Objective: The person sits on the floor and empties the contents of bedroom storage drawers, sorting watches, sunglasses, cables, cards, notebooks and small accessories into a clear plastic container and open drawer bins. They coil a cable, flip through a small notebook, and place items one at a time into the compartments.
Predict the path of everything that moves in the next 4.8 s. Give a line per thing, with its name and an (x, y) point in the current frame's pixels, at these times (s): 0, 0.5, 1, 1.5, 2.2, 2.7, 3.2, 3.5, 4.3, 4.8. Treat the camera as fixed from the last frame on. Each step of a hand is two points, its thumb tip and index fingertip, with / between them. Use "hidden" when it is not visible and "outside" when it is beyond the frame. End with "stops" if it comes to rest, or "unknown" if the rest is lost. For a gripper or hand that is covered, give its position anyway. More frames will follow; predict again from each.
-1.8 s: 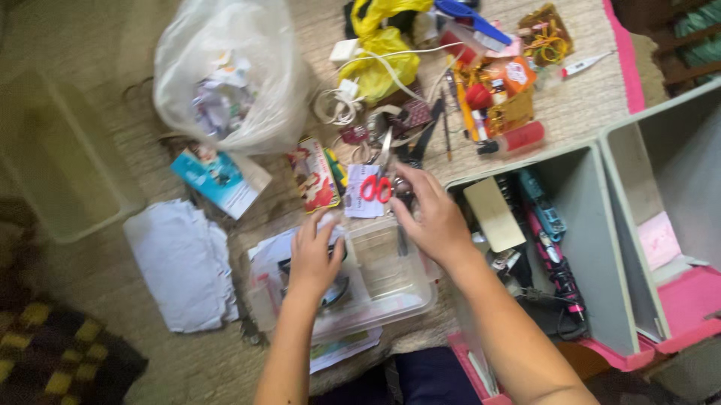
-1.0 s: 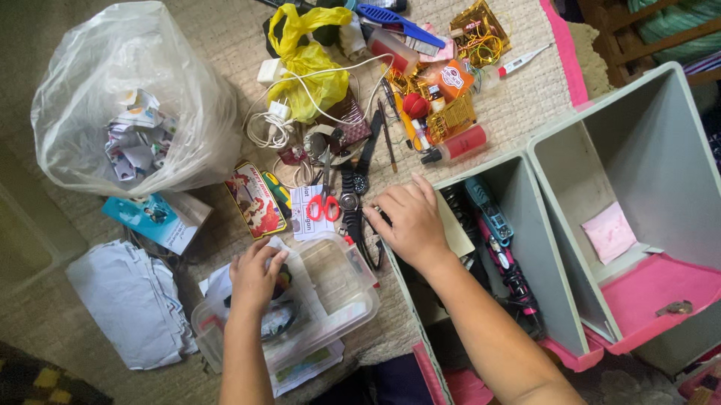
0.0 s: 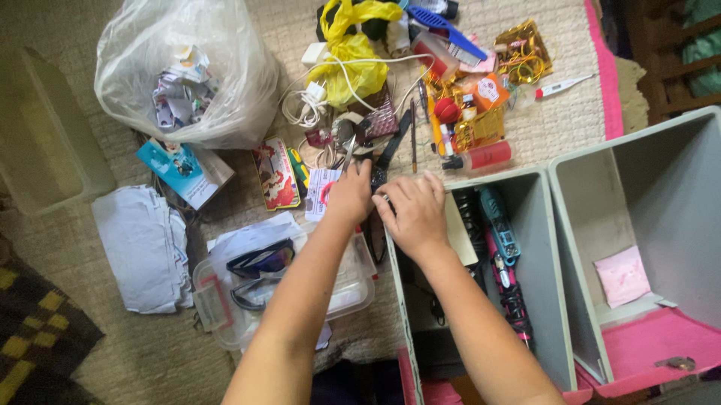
black wristwatch with red-trimmed dial: (389, 168) (389, 177) (302, 205) (259, 266) (294, 286) (316, 276) (327, 252) (333, 248) (322, 248) (316, 263)
left hand: (374, 193)/(368, 160) (388, 168)/(376, 140) (297, 181)/(314, 164) (277, 237)/(293, 213) (298, 270)/(306, 254) (322, 268)/(323, 245) (327, 241)/(323, 230) (328, 246)/(325, 227) (289, 305)/(297, 283) (297, 294)/(311, 274)
right hand: (379, 198)/(385, 193) (390, 200)/(396, 193) (376, 200)/(383, 193) (337, 266)/(339, 250) (315, 324)/(317, 308) (327, 307)/(332, 297) (339, 283)/(340, 277) (327, 285)/(332, 278) (316, 287)/(314, 253) (336, 196)/(348, 174)

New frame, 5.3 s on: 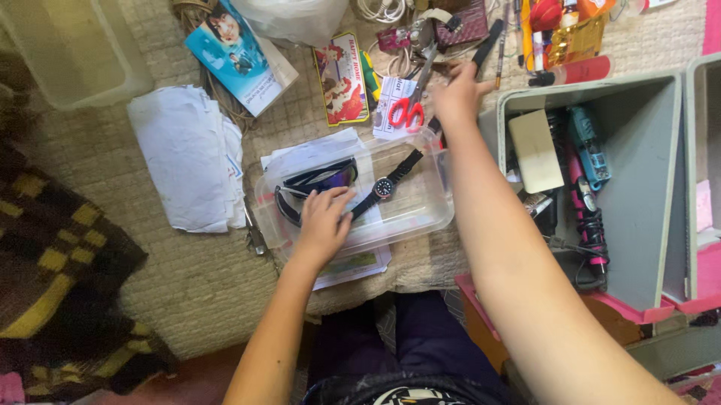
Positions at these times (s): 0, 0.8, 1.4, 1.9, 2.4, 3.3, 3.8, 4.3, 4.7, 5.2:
black wristwatch with red-trimmed dial: (384, 188) (384, 188) (384, 188) (384, 188) (361, 190) (376, 203) (386, 198) (386, 194) stops
black wristwatch with red-trimmed dial: (465, 77) (374, 217) (373, 188) (378, 189) (380, 189) (380, 215) (388, 215) (376, 209) stops
glasses with silvery lenses: (297, 207) (298, 211) (298, 211) (298, 211) (298, 211) (298, 211) (306, 211) (328, 221) stops
left hand: (349, 216)/(353, 193) (355, 236)/(357, 211) (357, 226)/(353, 198) (327, 241)/(324, 222) (325, 235)/(322, 222) (322, 246)/(331, 234) (301, 232)/(308, 221) (319, 234)/(330, 223) (326, 237)/(330, 226) (318, 225)/(314, 204)
right hand: (437, 81)/(456, 63) (384, 228)/(373, 200) (390, 165)/(387, 159) (412, 204)/(409, 197) (394, 212)/(391, 194) (392, 210)/(389, 204) (398, 213)/(396, 199) (390, 216)/(389, 194) (364, 172)/(375, 161) (392, 189)/(398, 169)

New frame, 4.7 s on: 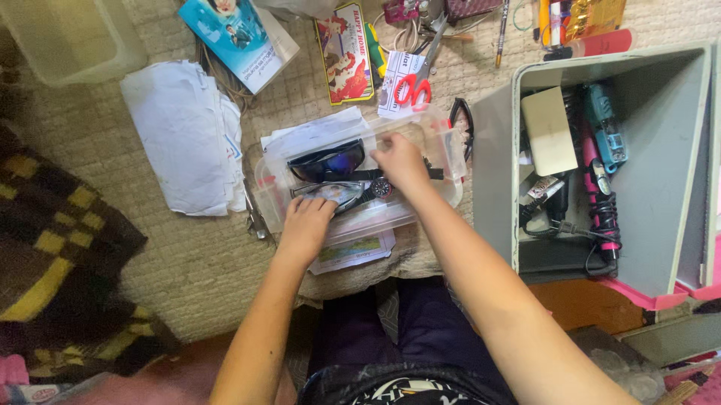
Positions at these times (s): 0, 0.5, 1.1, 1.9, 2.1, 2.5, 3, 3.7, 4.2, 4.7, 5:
grey chunky wristwatch: (430, 10) (430, 10) (430, 10) (430, 10) (430, 10) (430, 10) (430, 10) (430, 10) outside outside outside
sunglasses with amber lenses: (463, 125) (463, 125) (465, 118) (319, 182) (325, 194) (322, 189) stops
left hand: (330, 217)/(334, 206) (322, 203)/(317, 181) (279, 201)/(266, 171) (298, 186)/(302, 179) (307, 195)/(305, 184) (305, 199)/(305, 190) (302, 207)/(299, 192) (357, 194)/(361, 177) (380, 195)/(388, 179) (368, 199)/(371, 185) (359, 206)/(361, 192)
right hand: (370, 149)/(381, 137) (400, 165)/(407, 143) (454, 131)/(448, 138) (358, 203)/(352, 195) (354, 195)/(357, 171) (352, 186)/(348, 177) (352, 192)/(346, 176) (422, 76)/(428, 57) (408, 13)/outside outside outside

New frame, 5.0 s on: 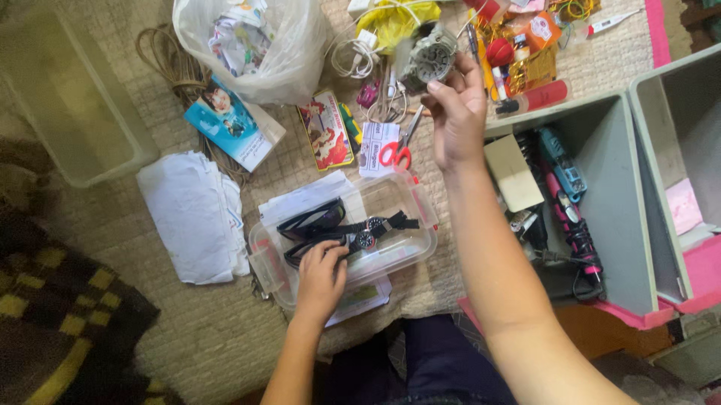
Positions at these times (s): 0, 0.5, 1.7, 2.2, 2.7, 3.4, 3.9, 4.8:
grey chunky wristwatch: (428, 56) (368, 217) (376, 214) (375, 206) (373, 210) (359, 218) (359, 218) (378, 253)
left hand: (344, 263)/(344, 250) (341, 267)/(340, 256) (378, 216)/(370, 220) (379, 216)/(358, 201) (366, 228)/(357, 208) (324, 266)/(319, 250) (335, 260)/(336, 246) (380, 276)/(366, 242)
right hand: (436, 87)/(454, 55) (394, 243)/(375, 225) (385, 231)/(394, 211) (382, 229)/(394, 205) (398, 236)/(395, 225) (395, 240)/(390, 233) (398, 231)/(397, 230) (385, 233)/(380, 216)

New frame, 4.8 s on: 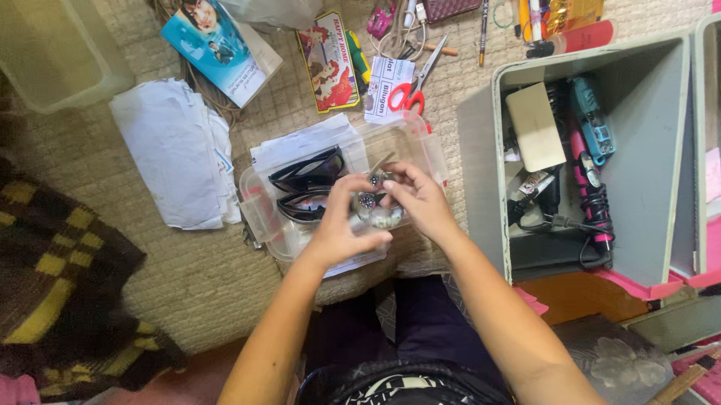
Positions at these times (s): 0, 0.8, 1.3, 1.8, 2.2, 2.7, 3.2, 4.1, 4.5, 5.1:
grey chunky wristwatch: (381, 207) (375, 198) (370, 199) (376, 202) (377, 208) (379, 208) (399, 206) (396, 203) (387, 178) (375, 192)
left hand: (382, 232)/(369, 194) (366, 207)/(369, 186) (369, 206)/(371, 190) (367, 208)/(374, 194) (361, 215)/(367, 203) (364, 206)/(375, 200) (373, 215)/(384, 211) (376, 201)/(381, 206) (375, 188)/(375, 174) (379, 202)/(355, 187)
right hand: (389, 186)/(385, 167) (396, 200)/(394, 161) (386, 214)/(383, 182) (377, 219)/(372, 190) (374, 225)/(368, 197) (373, 226)/(370, 196) (402, 220)/(403, 185) (387, 218)/(386, 189) (388, 178)/(386, 158) (407, 168)/(409, 178)

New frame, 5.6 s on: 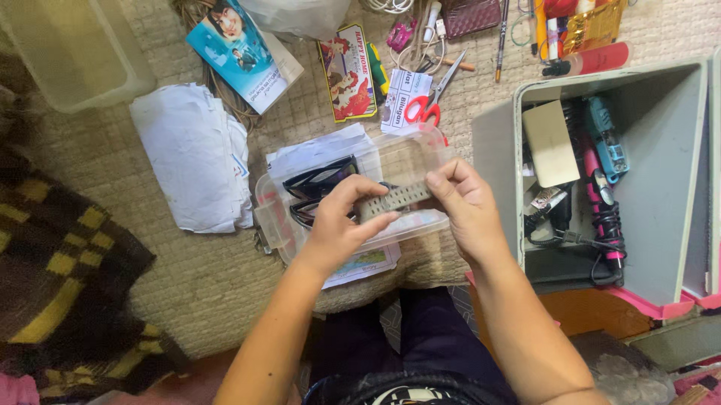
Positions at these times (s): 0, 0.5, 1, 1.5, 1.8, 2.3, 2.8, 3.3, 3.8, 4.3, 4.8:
grey chunky wristwatch: (386, 205) (382, 207) (379, 215) (396, 188) (401, 169) (408, 158) (418, 162) stops
left hand: (392, 218)/(381, 193) (358, 174)/(380, 172) (361, 181)/(378, 175) (377, 191)/(373, 175) (384, 173)/(377, 160) (393, 149)/(388, 142) (406, 152)/(401, 151) (419, 172)/(402, 145) (417, 172)/(403, 152) (410, 173)/(400, 163) (414, 172)/(403, 161)
right hand: (434, 176)/(431, 181) (398, 226)/(400, 171) (389, 241)/(391, 183) (411, 190)/(406, 176) (415, 183)/(415, 167) (403, 185)/(424, 161) (412, 206)/(431, 186) (418, 207)/(432, 181) (412, 204)/(439, 171) (405, 200)/(431, 167) (405, 198)/(434, 165)

